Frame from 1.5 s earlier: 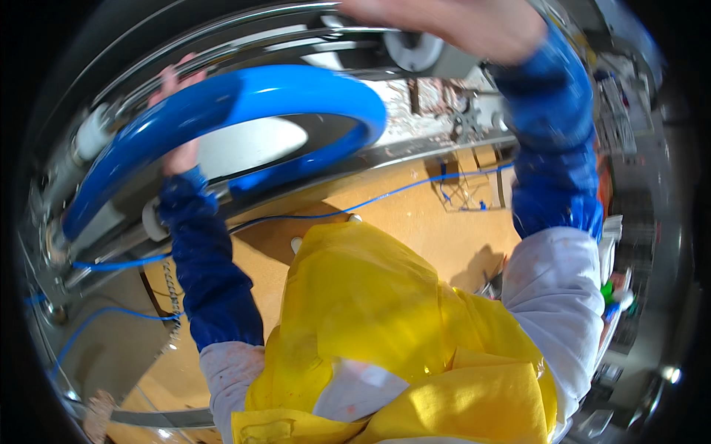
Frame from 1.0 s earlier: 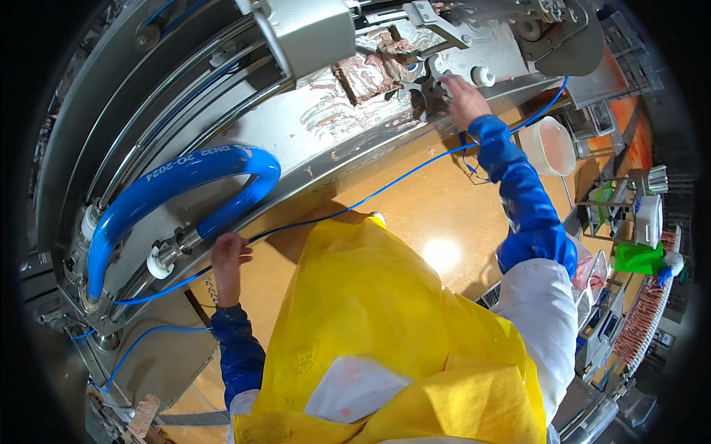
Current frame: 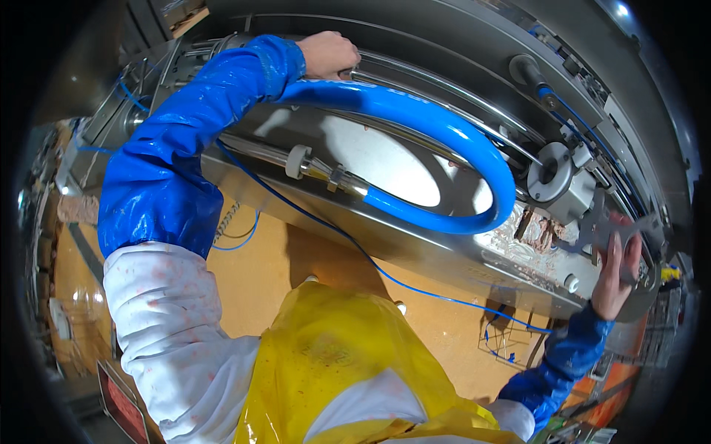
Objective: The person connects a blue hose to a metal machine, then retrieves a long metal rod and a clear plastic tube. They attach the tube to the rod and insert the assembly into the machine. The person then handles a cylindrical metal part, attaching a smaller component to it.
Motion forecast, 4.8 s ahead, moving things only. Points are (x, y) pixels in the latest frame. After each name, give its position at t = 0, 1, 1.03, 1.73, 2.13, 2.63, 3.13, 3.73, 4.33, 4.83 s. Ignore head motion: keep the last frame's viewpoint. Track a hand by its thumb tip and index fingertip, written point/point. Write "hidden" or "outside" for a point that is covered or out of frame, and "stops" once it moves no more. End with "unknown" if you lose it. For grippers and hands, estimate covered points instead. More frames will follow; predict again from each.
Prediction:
flat multi-pronged metal wrench: (609, 231) (364, 58) (365, 58) (374, 53) (378, 51) (378, 59) (500, 123) (555, 341) (572, 279) (581, 284)
left hand: (336, 83)/(339, 63) (313, 44)/(304, 43) (312, 44)/(304, 42) (345, 82)/(354, 69) (320, 35)/(305, 41) (321, 31)/(302, 37) (298, 22)/(288, 29) (369, 287)/(368, 288) (552, 317)/(561, 309) (539, 356)/(544, 354)
right hand: (617, 236)/(621, 217) (357, 55)/(370, 46) (357, 56)/(370, 46) (368, 50)/(380, 41) (370, 48)/(377, 45) (384, 53)/(391, 53) (499, 100)/(513, 81) (544, 329)/(554, 328) (564, 280)/(582, 266) (500, 394)/(502, 391)

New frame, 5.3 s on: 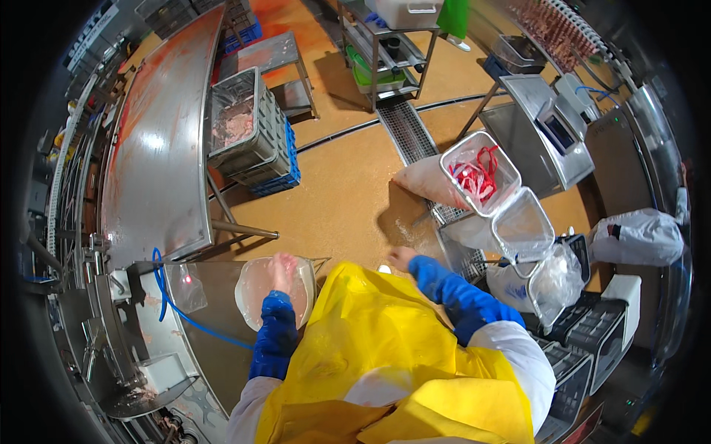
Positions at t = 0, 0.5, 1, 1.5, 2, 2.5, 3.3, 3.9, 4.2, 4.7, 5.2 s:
translucent plastic tube container with black base: hidden hidden hidden hidden hidden (416, 70) (474, 61) (522, 21) (515, 9) (496, 17) (483, 2)
black screw cap: hidden hidden hidden hidden hidden (427, 71) (479, 67) (531, 28) (523, 13) (501, 21) (486, 4)
left hand: (284, 254)/(289, 255) (312, 207)/(315, 210) (316, 153)/(315, 157) (321, 157)/(322, 165) (322, 129)/(323, 135) (369, 70)/(369, 68) (471, 60)/(477, 56) (518, 21)/(523, 15) (511, 10)/(515, 5) (497, 15)/(494, 12) (488, 3)/outside
right hand: (385, 259)/(388, 259) (380, 149)/(383, 152) (411, 82)/(419, 79) (411, 64)/(424, 61) (414, 66)/(427, 66) (418, 69)/(431, 74) (480, 59)/(474, 64) (532, 23)/(527, 26) (523, 9)/(517, 12) (500, 16)/(496, 22) outside/(482, 7)

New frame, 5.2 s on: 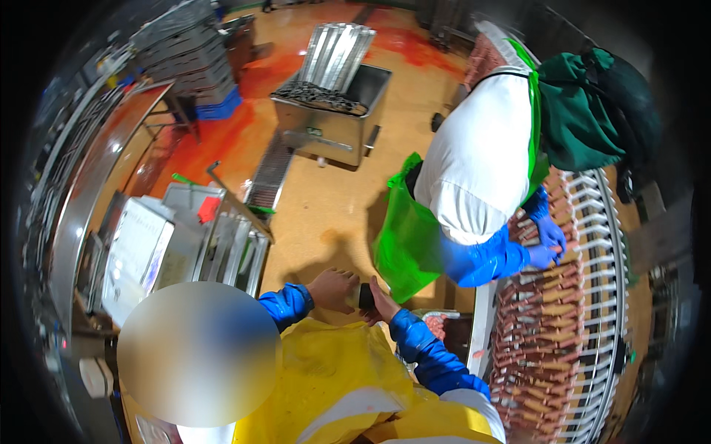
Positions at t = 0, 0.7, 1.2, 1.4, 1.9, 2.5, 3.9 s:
translucent plastic tube container with black base: (353, 296) (343, 304) (353, 296) (360, 299) (363, 294) (350, 273) (354, 262)
black screw cap: (367, 296) (356, 295) (364, 286) (373, 288) (377, 282) (385, 304) (378, 285)
left hand: (347, 313)/(352, 286) (356, 317)/(342, 297) (365, 312)/(354, 289) (367, 318)/(358, 294) (368, 313)/(359, 287) (370, 288)/(351, 254) (336, 288)/(328, 270)
right hand: (367, 282)/(361, 294) (353, 282)/(350, 278) (362, 280)/(358, 281) (373, 288)/(363, 279) (373, 285)/(362, 278) (380, 273)/(361, 286) (375, 257)/(359, 245)

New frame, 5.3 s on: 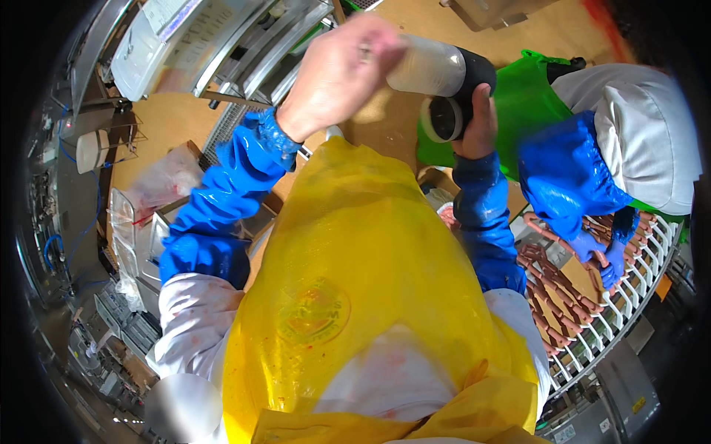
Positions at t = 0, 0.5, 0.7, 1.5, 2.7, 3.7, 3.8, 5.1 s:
translucent plastic tube container with black base: (441, 70) (412, 71) (420, 80) (376, 163) (358, 200) (361, 202) (361, 198) (354, 189)
black screw cap: (442, 118) (441, 117) (439, 125) (416, 178) (416, 189) (426, 211) (423, 195) (402, 190)
shiny metal cone fitting: hidden (359, 89) (367, 87) (367, 55) (358, 141) (369, 142) (371, 141) (374, 137)
small cream plastic flanged fitting: (366, 50) (352, 109) (350, 107) (339, 61) (363, 160) hidden hidden hidden
left hand: (387, 48)/(391, 43) (346, 46)/(388, 82) (373, 51)/(389, 91) (382, 67)/(377, 41) (364, 147)/(366, 145) (372, 147)/(374, 138) stops
right hand: (482, 85)/(459, 61) (434, 80)/(451, 47) (456, 86)/(455, 69) (395, 123)/(351, 131) (411, 213)/(406, 159) (420, 224)/(420, 167) (412, 210)/(410, 155) (387, 204)/(395, 169)

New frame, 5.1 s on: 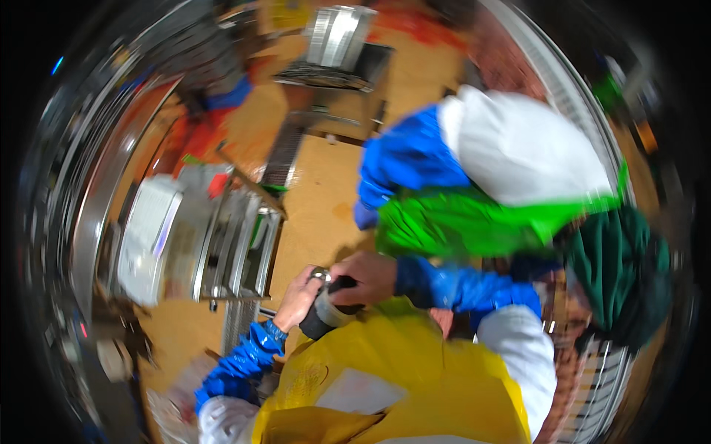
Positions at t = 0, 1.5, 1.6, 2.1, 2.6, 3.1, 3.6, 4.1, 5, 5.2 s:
translucent plastic tube container with black base: (323, 312) (276, 316) (267, 320) (280, 306) (265, 281) (274, 307) (291, 315) (268, 314) (237, 335) (222, 330)
black screw cap: (345, 293) (288, 306) (279, 315) (294, 296) (287, 265) (298, 299) (314, 312) (291, 308) (247, 318) (219, 310)
shiny metal cone fitting: (320, 275) (260, 353) (263, 359) (229, 297) (224, 270) (236, 312) (238, 337) (247, 300) hidden hidden
small cream plastic flanged fitting: hidden (265, 363) (259, 356) (224, 311) (216, 288) (223, 319) hidden hidden hidden hidden
left hand: (321, 278)/(325, 278) (262, 349)/(268, 350) (266, 349)/(270, 354) (229, 280)/(243, 273) (206, 250)/(235, 258) (242, 297)/(245, 312) (244, 329)/(247, 336) (255, 299)/(261, 301) (235, 349)/(240, 331) (227, 342)/(238, 328)
right hand: (341, 306)/(335, 284) (289, 321)/(286, 294) (280, 328)/(277, 301) (285, 308)/(294, 286) (285, 271)/(287, 261) (289, 309)/(302, 290) (305, 318)/(319, 304) (288, 317)/(296, 298) (240, 324)/(242, 314) (221, 307)/(215, 298)

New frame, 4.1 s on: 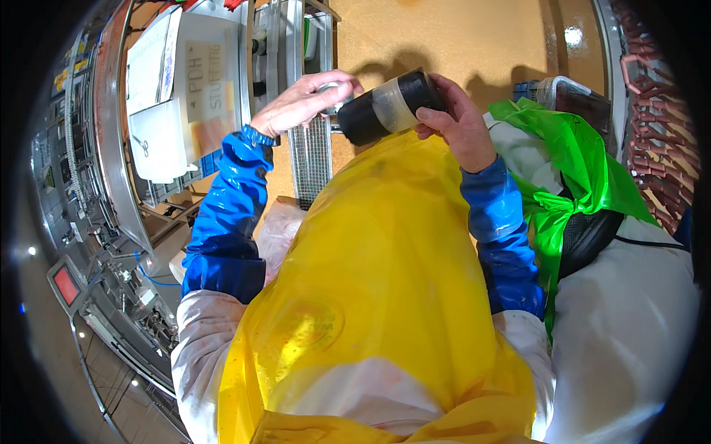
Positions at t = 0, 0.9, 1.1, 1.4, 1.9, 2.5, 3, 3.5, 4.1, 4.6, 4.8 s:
translucent plastic tube container with black base: (378, 112) (322, 163) (294, 163) (275, 128) (232, 132) (229, 118) (248, 143) (225, 131) (235, 186) (244, 180) (244, 157)
black screw cap: (420, 94) (340, 127) (284, 125) (248, 86) (182, 119) (183, 111) (179, 104) (193, 130) (218, 170) (227, 164) (222, 146)
shiny metal cone fitting: (332, 97) hidden hidden hidden hidden hidden hidden hidden (224, 272) (211, 253) (193, 208)
small cream plastic flanged fitting: hidden hidden hidden hidden (275, 169) hidden hidden hidden (239, 254) (223, 229) hidden
left hand: (350, 88)/(355, 95) (324, 189)/(325, 156) (308, 182)/(320, 153) (291, 139)/(303, 122) (237, 142)/(273, 125) (246, 115)/(267, 112) (258, 146)/(270, 136) (245, 125)/(247, 129) (240, 305)/(211, 281) (203, 261)/(201, 254) (182, 199)/(181, 211)
right hand: (421, 109)/(422, 79) (328, 141)/(327, 124) (287, 118)/(271, 109) (247, 99)/(247, 94) (177, 118)/(188, 134) (173, 120)/(194, 132) (175, 107)/(181, 121) (227, 118)/(228, 135) (247, 170)/(233, 195) (250, 162)/(238, 184) (248, 141)/(243, 171)

